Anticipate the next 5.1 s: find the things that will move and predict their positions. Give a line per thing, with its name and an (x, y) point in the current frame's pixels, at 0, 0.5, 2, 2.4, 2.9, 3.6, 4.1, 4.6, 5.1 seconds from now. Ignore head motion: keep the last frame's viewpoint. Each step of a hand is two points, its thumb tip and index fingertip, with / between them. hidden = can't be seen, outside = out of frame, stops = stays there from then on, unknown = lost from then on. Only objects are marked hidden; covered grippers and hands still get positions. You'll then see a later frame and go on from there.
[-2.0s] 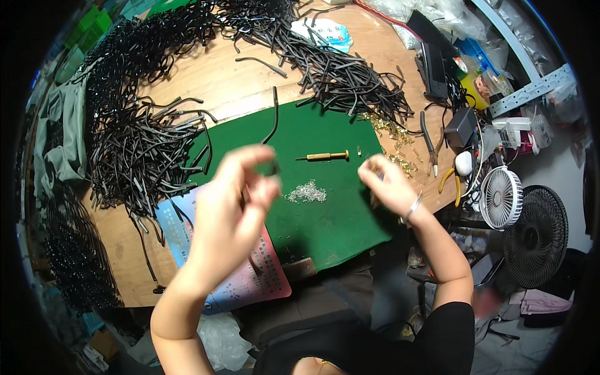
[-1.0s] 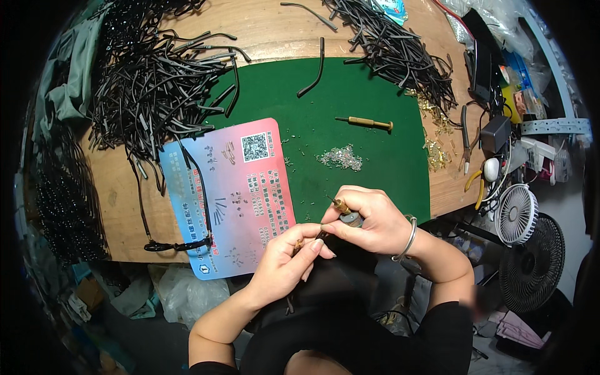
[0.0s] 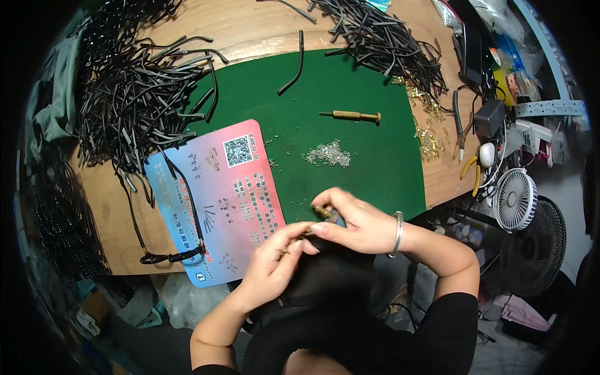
green electric screwdriver with brass tip: (330, 216) (346, 193) (303, 228) (309, 218) (317, 205) (292, 162) hidden hidden hidden
black temple arm: hidden hidden hidden hidden (257, 265) (256, 239) stops
black temple arm: hidden hidden hidden hidden (263, 277) (256, 252) hidden hidden hidden
small bunch of black eyeglass frame fronts: hidden hidden hidden hidden hidden hidden (127, 44) (165, 11) (233, 42)
left hand: (296, 241)/(304, 223) (279, 224)/(286, 205) (274, 232)/(275, 204) (273, 230)/(275, 206) (263, 214)/(267, 196) (251, 197)/(260, 179) (258, 203)/(266, 188) (250, 198)/(262, 185) (249, 194)/(255, 180)
right hand: (319, 227)/(320, 204) (339, 207)/(324, 180) (295, 229)/(282, 220) (296, 238)/(288, 222) (322, 221)/(314, 197) (281, 165)/(273, 159) (120, 68)/(127, 52) (170, 29)/(173, 20) (181, 11)/(196, 2)

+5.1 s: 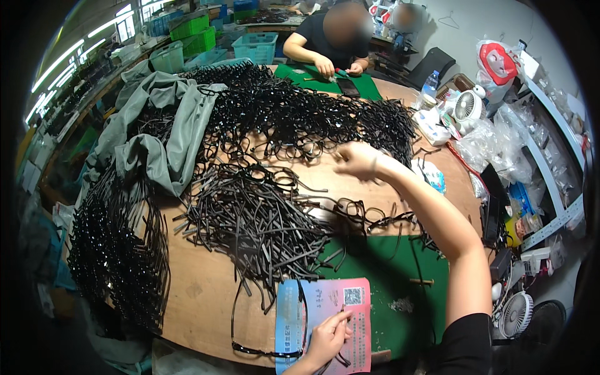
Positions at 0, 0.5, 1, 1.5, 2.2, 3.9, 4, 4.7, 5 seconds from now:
green electric screwdriver with brass tip: hidden hidden hidden hidden (414, 244) (377, 360) (378, 360) (401, 335) (398, 337)
black eyeglass frame front: hidden hidden hidden hidden hidden (364, 359) (365, 359) (352, 369) (353, 369)
black temple arm: (339, 354) (339, 352) (339, 350) (346, 351) (331, 356) (336, 315) (332, 316) (357, 325) (353, 322)
black temple arm: hidden hidden hidden (346, 340) (321, 342) (312, 337) (309, 338) (327, 357) (326, 358)
bunch of black eyeglass frame fronts: (307, 124) (292, 121) (344, 177) (382, 227) (380, 231) (406, 259) stops
left hand: (343, 322)/(349, 314) (343, 328)/(348, 322) (345, 320)/(351, 313) (343, 333)/(355, 309) (344, 341)/(344, 336) (345, 335)/(342, 332) (344, 335)/(341, 333) (344, 340)/(350, 337) (345, 344)/(351, 338)
right hand: (333, 169)/(339, 163) (285, 149)/(296, 140) (365, 190)/(367, 180) (418, 239)/(408, 219) (411, 254)/(412, 242) (372, 367)/(374, 361) (373, 367)/(375, 360) (396, 344)/(389, 332) (393, 345)/(385, 334)

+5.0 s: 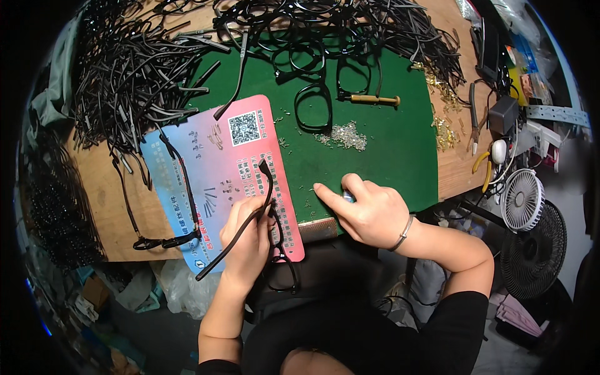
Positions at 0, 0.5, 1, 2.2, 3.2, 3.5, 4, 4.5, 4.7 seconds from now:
green electric screwdriver with brass tip: (348, 196) (343, 201) (320, 203) (325, 194) (340, 192) (336, 196) (326, 196) (333, 209) (333, 209)
black eyeglass frame front: (280, 252) (283, 256) (281, 259) (272, 217) (269, 204) (264, 198) (256, 190) (254, 190) (252, 192)
black temple arm: (267, 173) (279, 169) (277, 165) (259, 145) (226, 153) (202, 151) (187, 134) (181, 131) (174, 139)
black temple arm: (236, 237) (232, 217) (223, 200) (232, 184) (222, 329) (266, 308) (251, 281) (244, 277) (269, 266)
left hand: (264, 210)/(266, 200) (273, 206)/(276, 197) (273, 204)/(276, 195) (263, 177)/(260, 158) (264, 265)/(270, 260) (279, 257)/(281, 251) (280, 242)/(281, 241) stops
right hand: (344, 209)/(323, 190) (333, 217)/(309, 201) (315, 223)/(292, 206) (319, 221)/(309, 186) (333, 208)/(315, 185) (331, 210)/(312, 186) (327, 209)/(306, 189) (325, 228)/(301, 213) (325, 227)/(302, 212)

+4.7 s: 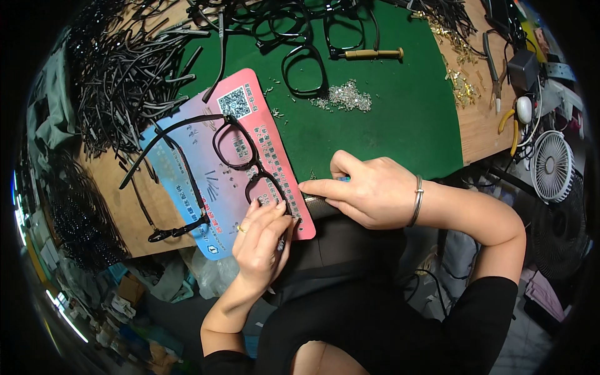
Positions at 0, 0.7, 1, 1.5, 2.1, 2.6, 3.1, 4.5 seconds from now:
green electric screwdriver with brass tip: (343, 179) (343, 185) (330, 204) (328, 204) (329, 207) (324, 204) (333, 199) (355, 167)
black eyeglass frame front: (255, 170) (260, 169) (261, 167) (262, 167) (265, 165) (266, 165) (268, 160) (184, 222)
black temple arm: (169, 129) (171, 134) (170, 131) (170, 129) (177, 124) (177, 122) (236, 89) (190, 155)
black temple arm: (279, 246) (274, 280) (259, 273) (267, 275) (271, 278) (268, 275) (270, 272) (134, 191)
left hand: (291, 219)/(288, 217) (291, 221)/(284, 218) (292, 219)/(285, 217) (284, 219)/(284, 217) (286, 217)/(286, 217) (285, 218)/(285, 217) (291, 216)/(288, 215) (130, 130)/(126, 119)
right hand: (336, 200)/(308, 185) (340, 208)/(310, 197) (333, 221)/(300, 214) (330, 220)/(297, 214) (330, 220)/(297, 213) (329, 215)/(298, 202) (334, 214)/(308, 194) (349, 182)/(342, 162)

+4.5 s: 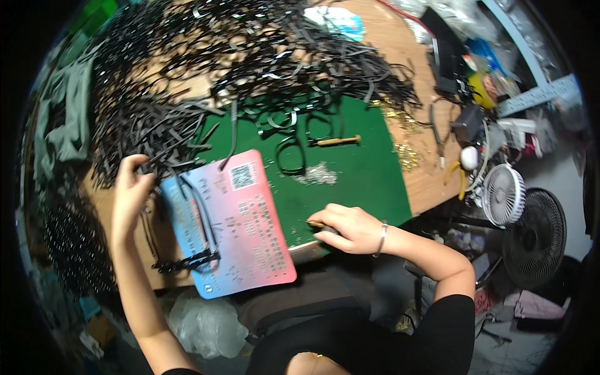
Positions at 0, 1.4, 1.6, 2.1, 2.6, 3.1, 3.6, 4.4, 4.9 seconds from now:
green electric screwdriver with brass tip: (323, 226) (331, 235) (319, 234) (326, 229) (313, 231) (326, 213) (336, 201) (317, 225) (304, 241)
black temple arm: (143, 170) (303, 256) (298, 263) (303, 262) (295, 260) (279, 246) (283, 243) (277, 242) (279, 239)
left hand: (145, 177)/(143, 166) (297, 263)/(302, 244) (297, 268)/(301, 251) (300, 270)/(307, 252) (298, 261)/(302, 237) (281, 249)/(283, 233) (283, 246)/(285, 232) (277, 245)/(277, 230) (279, 241)/(278, 226)
right hand: (319, 237)/(314, 223) (322, 250)/(321, 248) (306, 253)/(309, 249) (313, 252)/(315, 247) (295, 250)/(305, 236) (322, 230)/(322, 195) (330, 215)/(317, 194) (308, 252)/(292, 236) (299, 247)/(287, 237)

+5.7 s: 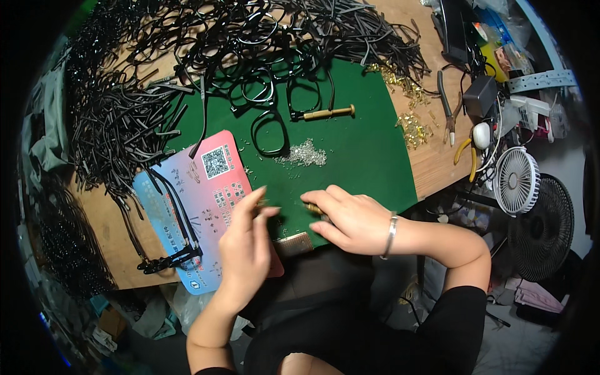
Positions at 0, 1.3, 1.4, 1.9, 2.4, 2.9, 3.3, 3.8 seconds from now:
green electric screwdriver with brass tip: (317, 209) (414, 116) (417, 119) (388, 159) (333, 228) (319, 219) (310, 217) (335, 186)
black temple arm: (258, 208) (243, 234) (253, 245) (251, 240) (274, 258) (272, 255) (278, 251) (258, 233)
black temple arm: hidden hidden (261, 238) (265, 271) (282, 272) (276, 276) (287, 247) (267, 226)
left hand: (265, 213)/(264, 190) (257, 239)/(251, 199) (263, 244)/(259, 208) (265, 237)/(271, 220) (291, 255)/(303, 241) (287, 253)/(301, 245) (286, 251)/(295, 230) (265, 233)/(267, 215)
right hand: (315, 229)/(308, 201) (405, 119)/(411, 119) (408, 121)/(412, 121) (402, 126)/(402, 121) (315, 236)/(312, 227) (294, 243)/(292, 237) (293, 236)/(299, 217) (327, 202)/(312, 177)

